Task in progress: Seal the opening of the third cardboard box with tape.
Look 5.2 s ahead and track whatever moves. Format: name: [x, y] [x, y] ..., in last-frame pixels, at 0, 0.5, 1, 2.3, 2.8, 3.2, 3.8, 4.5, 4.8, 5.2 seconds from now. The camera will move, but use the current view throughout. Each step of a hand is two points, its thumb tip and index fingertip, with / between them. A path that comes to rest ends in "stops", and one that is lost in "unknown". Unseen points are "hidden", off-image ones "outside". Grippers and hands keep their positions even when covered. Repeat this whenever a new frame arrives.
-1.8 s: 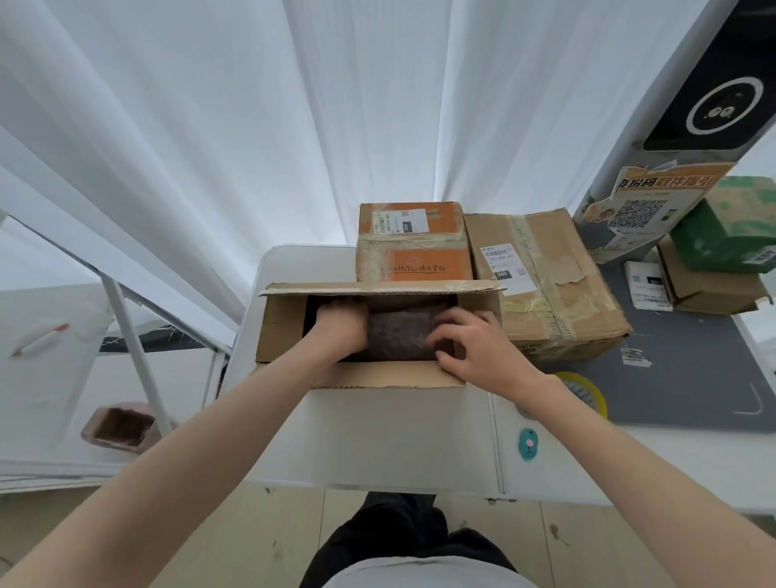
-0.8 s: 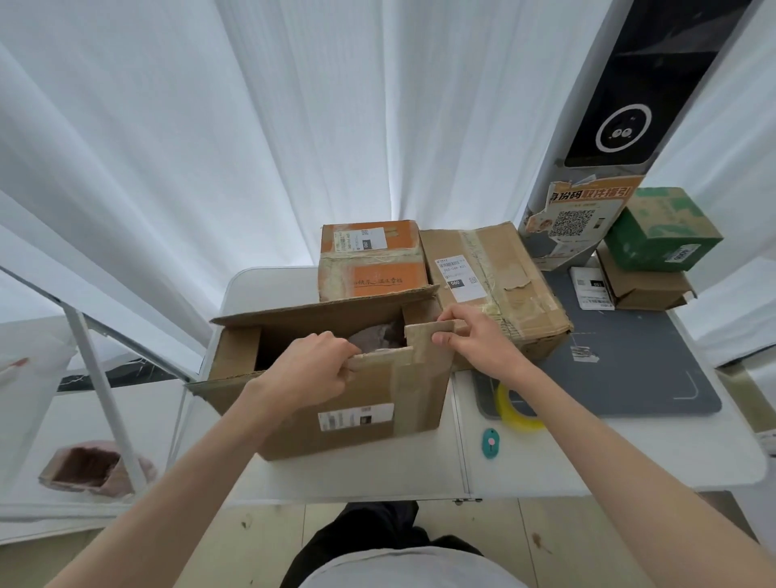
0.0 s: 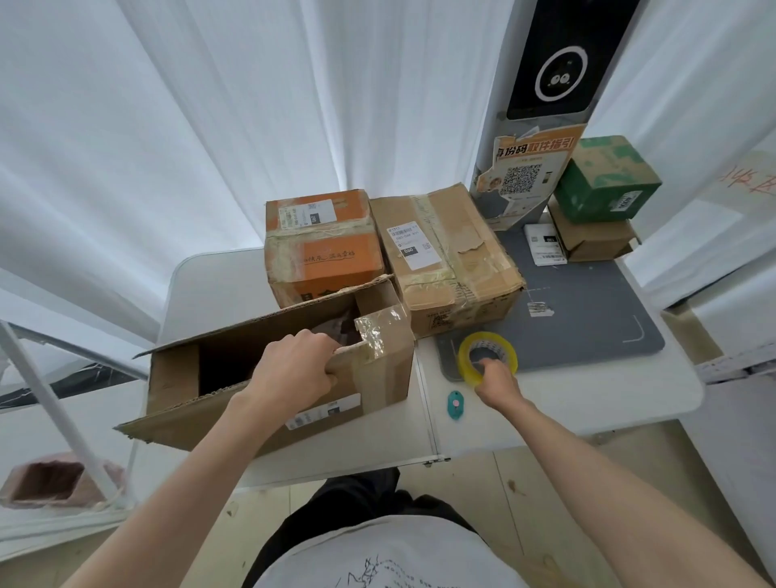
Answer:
long brown cardboard box: [281, 370] [278, 369] [279, 373] [298, 381] stops
yellow tape roll: [487, 359] [493, 352] [489, 346] [472, 313] [462, 340] [462, 350] [438, 339] [405, 295] [392, 291] [420, 288]
small teal box cutter: [455, 404] [455, 404] [455, 404] [455, 404] [455, 404] [455, 404] [455, 404] [453, 402] [459, 370] [483, 254]
left hand: [331, 366]/[338, 352] [352, 360]/[354, 347] [384, 369]/[365, 341] [433, 276]/[430, 278] [467, 250]/[454, 251] [461, 249]/[450, 250] [466, 280]/[460, 276] [422, 235]/[414, 227] [407, 230]/[398, 221] [438, 204]/[431, 197]
right hand: [484, 384]/[482, 362] [493, 365]/[491, 357] [492, 345]/[495, 350] [460, 365]/[481, 345] [465, 352]/[466, 353] [443, 358]/[442, 337] [494, 333]/[483, 346] [461, 406]/[460, 391] [456, 372]/[459, 362] [481, 252]/[487, 250]

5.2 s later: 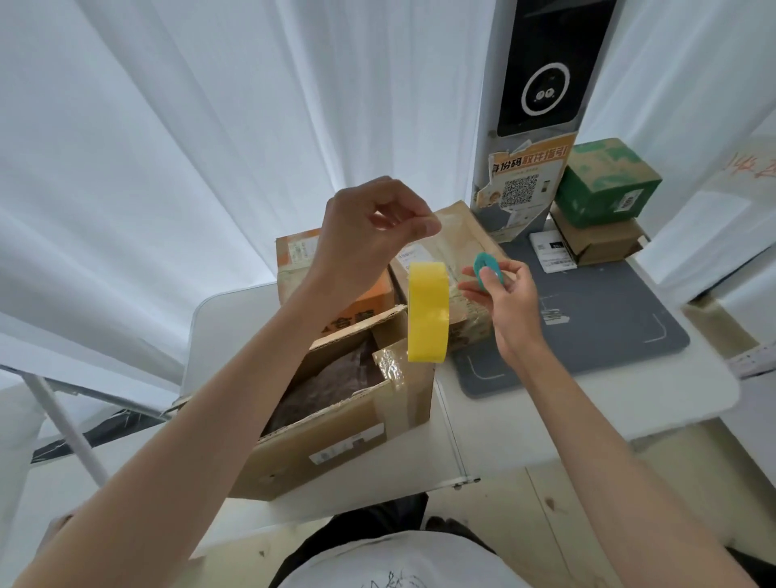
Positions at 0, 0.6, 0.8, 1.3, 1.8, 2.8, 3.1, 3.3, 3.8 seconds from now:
yellow tape roll: [427, 312] [444, 283] [441, 289] [441, 283] stops
small teal box cutter: [487, 269] [471, 259] [466, 264] [465, 262] [461, 237] [446, 239] [446, 239] [446, 240] [466, 245]
left hand: [435, 229]/[428, 224] [447, 225]/[441, 225] [440, 252]/[438, 229] [450, 267]/[439, 221] stops
right hand: [486, 268]/[491, 265] [472, 262]/[469, 264] [469, 268]/[466, 270] [467, 268]/[466, 267] [460, 245]/[457, 246] [445, 249]/[442, 244] [448, 249]/[445, 245] [446, 248]/[443, 243] [467, 253]/[463, 248]

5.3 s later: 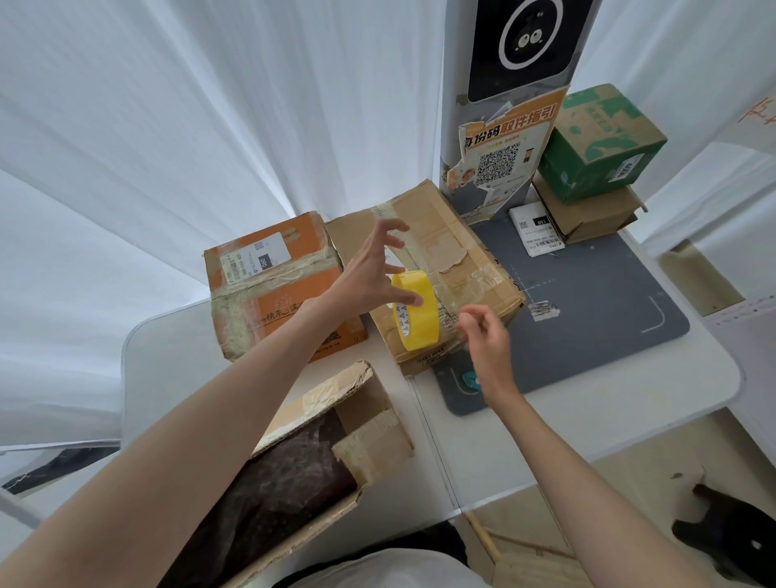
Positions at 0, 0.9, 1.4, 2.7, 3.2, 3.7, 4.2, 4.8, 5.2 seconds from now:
long brown cardboard box: [291, 478] [291, 478] [291, 478] [262, 490] stops
yellow tape roll: [415, 310] [432, 322] stops
strip of clear tape: hidden [378, 260] [354, 322] [433, 419] [349, 473] [346, 463] [346, 457] stops
left hand: [426, 298]/[405, 231] [355, 248]/[349, 243] [338, 309]/[329, 296] [361, 501]/[348, 440] [340, 464]/[339, 454] [333, 453]/[342, 452] [326, 449]/[341, 439] [329, 449]/[344, 445] [328, 447]/[343, 448]
right hand: [458, 316]/[458, 311] [403, 290]/[402, 287] [376, 338]/[380, 321] [426, 430]/[424, 421] [361, 490]/[364, 478] [360, 485]/[362, 477] [360, 479]/[364, 470] [349, 474]/[360, 470] [347, 468]/[359, 468]

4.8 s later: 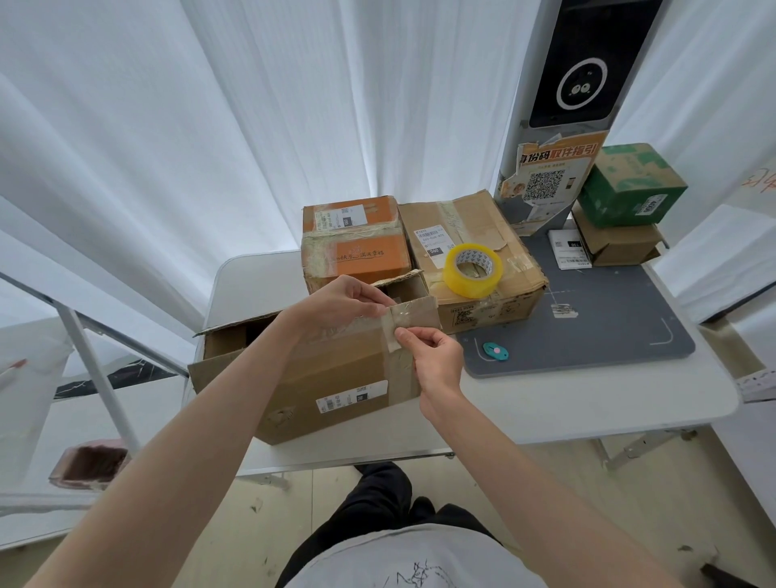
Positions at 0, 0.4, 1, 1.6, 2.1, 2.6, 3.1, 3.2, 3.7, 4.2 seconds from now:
left hand: [386, 308]/[397, 309] [386, 308]/[397, 309] [404, 319]/[397, 311] [402, 310]/[397, 313] [401, 306]/[394, 311] [396, 292]/[400, 304] [397, 299]/[387, 310] [394, 301]/[383, 311] [398, 311]/[395, 316] [410, 317]/[398, 321]
right hand: [395, 331]/[403, 332] [395, 328]/[402, 331] [396, 320]/[404, 329] [405, 336]/[436, 340] [394, 333]/[434, 334] [401, 326]/[438, 298] [399, 307]/[397, 289] [398, 307]/[394, 296] [402, 303]/[405, 290] [403, 333]/[417, 293]

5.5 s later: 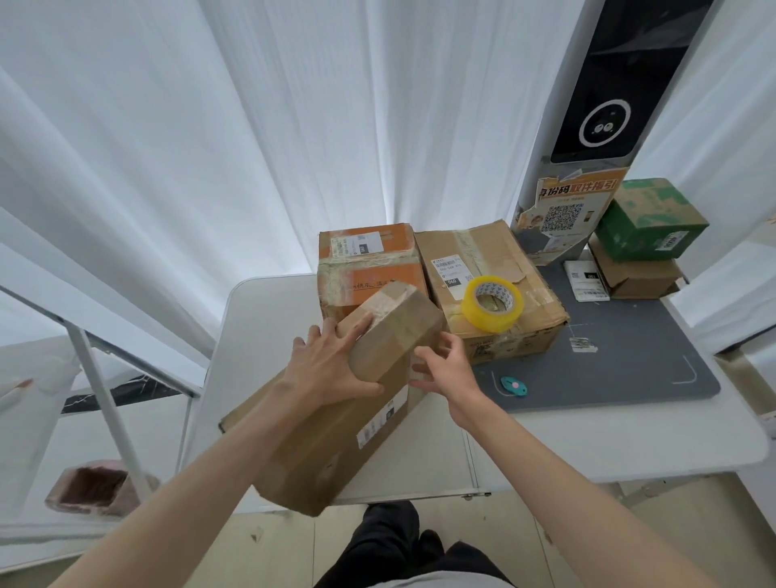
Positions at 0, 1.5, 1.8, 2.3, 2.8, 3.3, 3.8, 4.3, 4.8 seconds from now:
long brown cardboard box: [339, 394] [375, 382] [372, 389] stops
yellow tape roll: [492, 303] [439, 271] [403, 282] [390, 297] [390, 304] [393, 299] [398, 301] [391, 305] [378, 308]
left hand: [384, 384]/[368, 311] [413, 331]/[366, 281] [361, 261]/[361, 234] [397, 288]/[387, 252] [389, 307]/[386, 279] [390, 336]/[398, 312] [394, 333]/[404, 305] [375, 258]/[387, 258] [376, 248]/[359, 277]
right hand: [417, 347]/[436, 333] [440, 290]/[443, 271] [405, 305]/[407, 288] [391, 322]/[390, 302] [387, 320]/[389, 303] [391, 314]/[388, 295] [406, 321]/[385, 297] [396, 298]/[388, 301] [382, 309]/[376, 304]

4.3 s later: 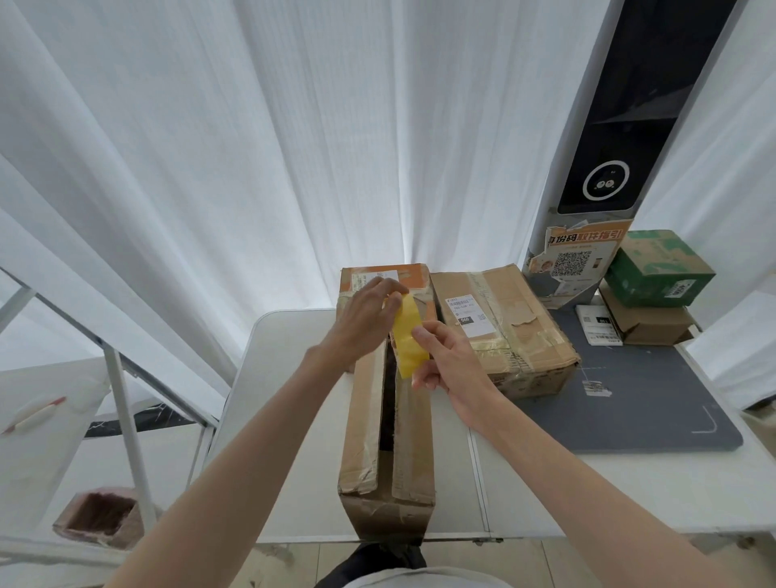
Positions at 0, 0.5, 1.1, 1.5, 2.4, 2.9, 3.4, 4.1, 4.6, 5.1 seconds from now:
yellow tape roll: [409, 335] [396, 337] [391, 343] [385, 346] [392, 347] [393, 352] [396, 347] [396, 333] [413, 331] [407, 330]
left hand: [395, 292]/[406, 293] [396, 284]/[380, 309] [393, 287]/[382, 305] [383, 286]/[379, 299] [384, 291]/[383, 302] [384, 298]/[381, 308] [377, 306]/[387, 306] [366, 289]/[370, 294] [367, 296]/[375, 305] [358, 304]/[359, 310]
right hand: [413, 328]/[406, 331] [400, 337]/[395, 333] [396, 340]/[391, 338] [392, 347]/[387, 343] [396, 359]/[391, 354] [394, 365]/[390, 360] [410, 363]/[403, 355] [415, 346]/[407, 344] [441, 314]/[432, 330] [422, 316]/[417, 329]

